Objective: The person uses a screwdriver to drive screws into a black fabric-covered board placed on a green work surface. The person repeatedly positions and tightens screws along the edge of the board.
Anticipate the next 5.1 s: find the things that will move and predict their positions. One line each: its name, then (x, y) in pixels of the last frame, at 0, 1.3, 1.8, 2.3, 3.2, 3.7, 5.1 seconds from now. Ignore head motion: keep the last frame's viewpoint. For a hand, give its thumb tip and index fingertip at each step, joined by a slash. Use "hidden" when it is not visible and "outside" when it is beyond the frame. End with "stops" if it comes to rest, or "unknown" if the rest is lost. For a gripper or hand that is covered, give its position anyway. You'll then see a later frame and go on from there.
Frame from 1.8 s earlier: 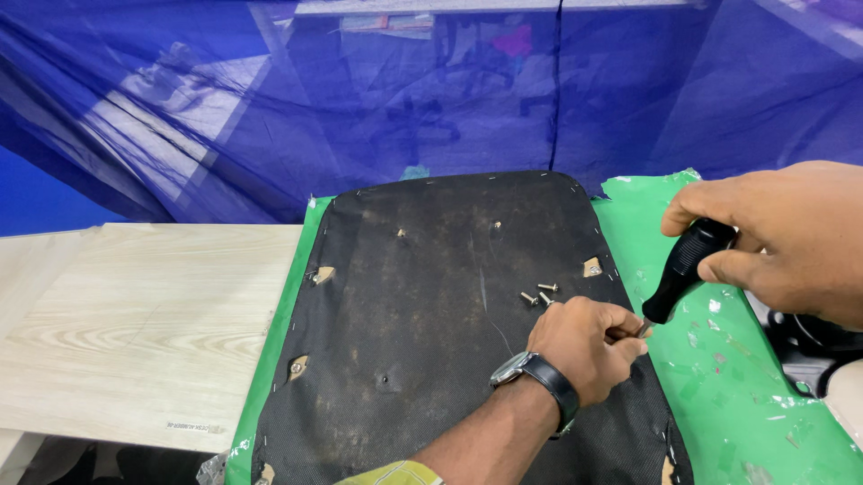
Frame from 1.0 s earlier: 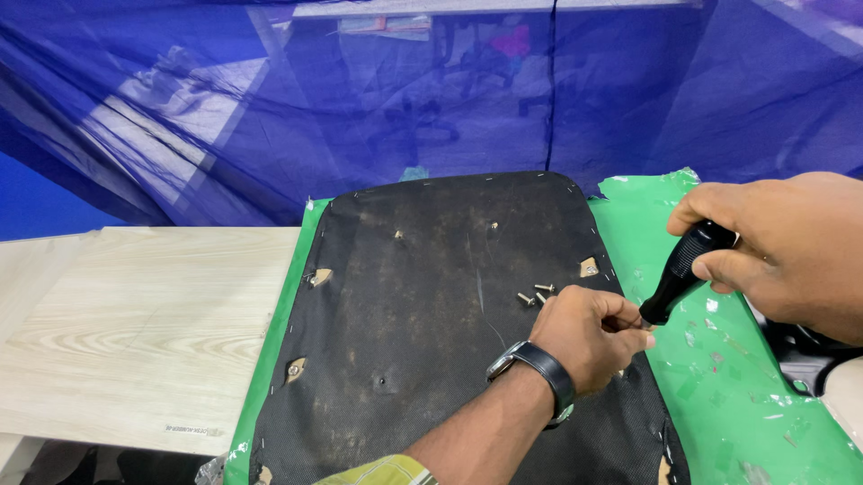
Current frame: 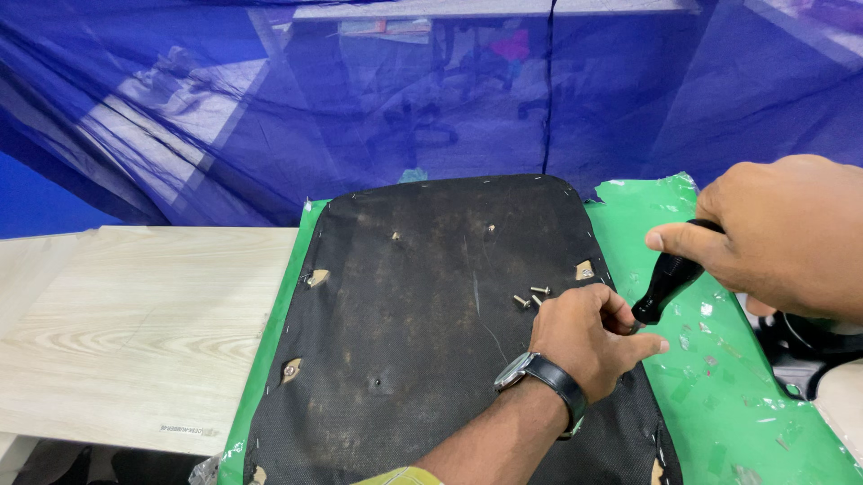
left hand: (659, 349)/(626, 337) (655, 356)/(626, 341) (645, 345)/(638, 335) (654, 345)/(622, 339) (648, 343)/(621, 340) (647, 344)/(644, 339) (685, 333)/(637, 298)
right hand: (657, 239)/(732, 278) (666, 263)/(679, 230) (651, 269)/(634, 195) (669, 276)/(631, 252) (649, 250)/(720, 254) (676, 281)/(654, 239) (654, 257)/(674, 237)

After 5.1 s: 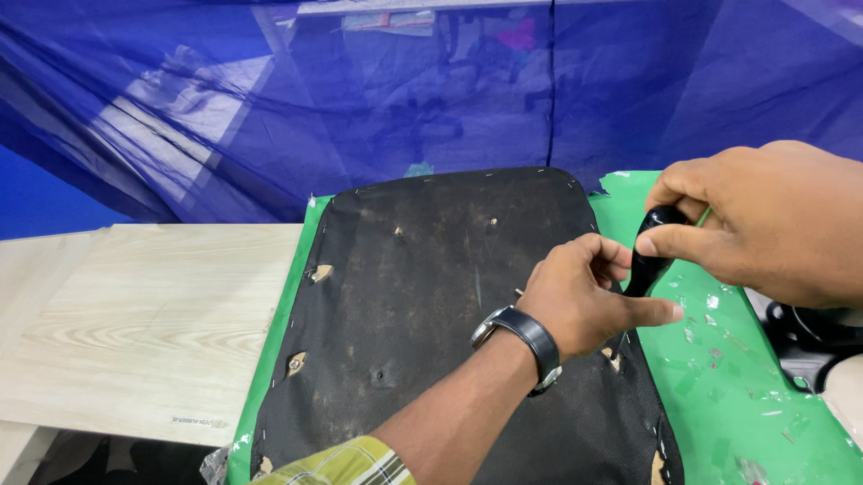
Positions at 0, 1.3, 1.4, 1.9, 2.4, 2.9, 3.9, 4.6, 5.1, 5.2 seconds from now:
left hand: (673, 316)/(627, 283) (668, 307)/(628, 282) (661, 306)/(638, 283) (669, 311)/(640, 292) (680, 324)/(627, 290) (677, 317)/(626, 284) (675, 320)/(636, 274) (664, 311)/(644, 274) (667, 320)/(633, 275) (668, 317)/(626, 286)
right hand: (642, 242)/(664, 222) (637, 256)/(683, 234) (631, 263)/(629, 212) (628, 267)/(637, 209) (623, 250)/(686, 234) (638, 243)/(697, 235) (666, 246)/(684, 221) (613, 262)/(614, 200) (647, 257)/(665, 229) (646, 252)/(688, 233)

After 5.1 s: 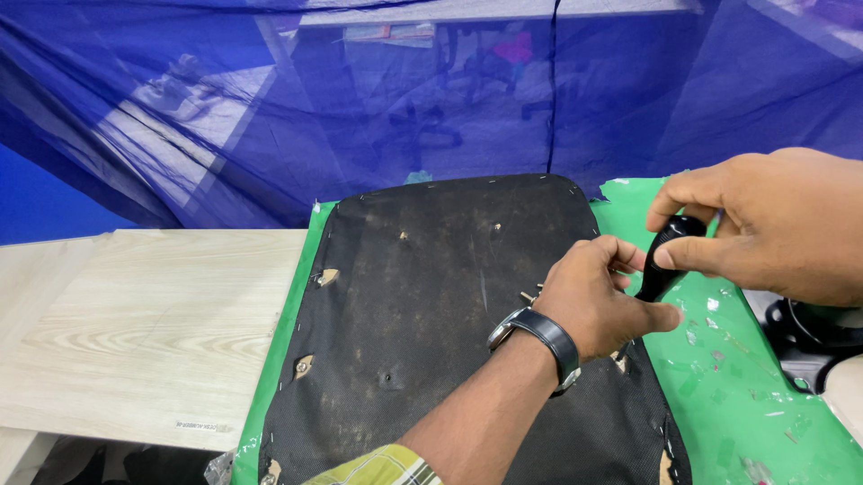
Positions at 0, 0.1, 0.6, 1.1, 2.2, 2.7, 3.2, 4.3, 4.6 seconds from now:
black-handled screwdriver: (658, 275) (662, 277) (664, 276) (652, 273) (665, 273) (664, 273) (654, 273) (678, 284) (679, 279)
left hand: (677, 322)/(642, 278) (678, 319)/(635, 289) (681, 316)/(645, 283) (685, 319)/(657, 275) (685, 312)/(653, 275) (692, 315)/(654, 272) (694, 321)/(650, 270) (696, 324)/(653, 291) (669, 354)/(648, 312)
right hand: (656, 260)/(672, 232) (655, 255)/(695, 236) (653, 261)/(684, 221) (658, 267)/(656, 227) (661, 272)/(682, 219) (659, 270)/(657, 232) (671, 273)/(678, 234) (687, 271)/(706, 224) (692, 277)/(691, 244)

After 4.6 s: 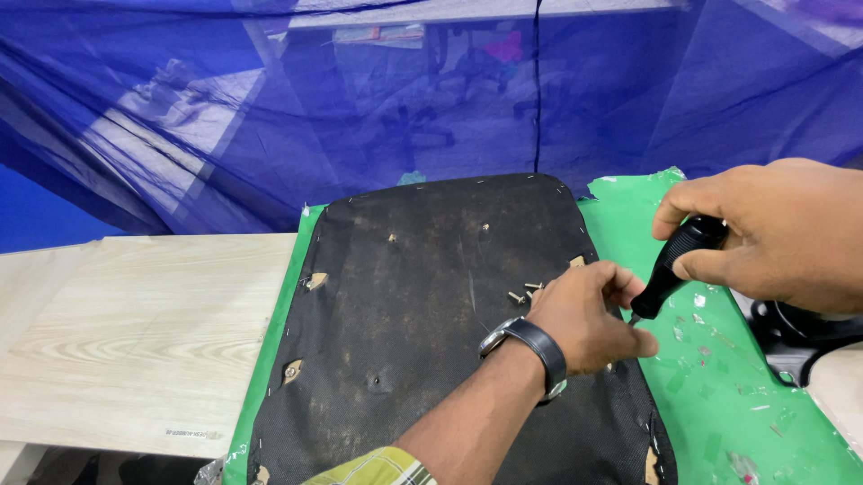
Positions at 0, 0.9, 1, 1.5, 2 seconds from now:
left hand: (656, 351)/(636, 309) (615, 364)/(596, 360) (617, 363)/(598, 358) (616, 363)/(597, 353) (614, 361)/(584, 356)
right hand: (677, 274)/(676, 241) (682, 280)/(672, 246) (685, 274)/(675, 247) (677, 273)/(692, 249) (661, 266)/(696, 249)

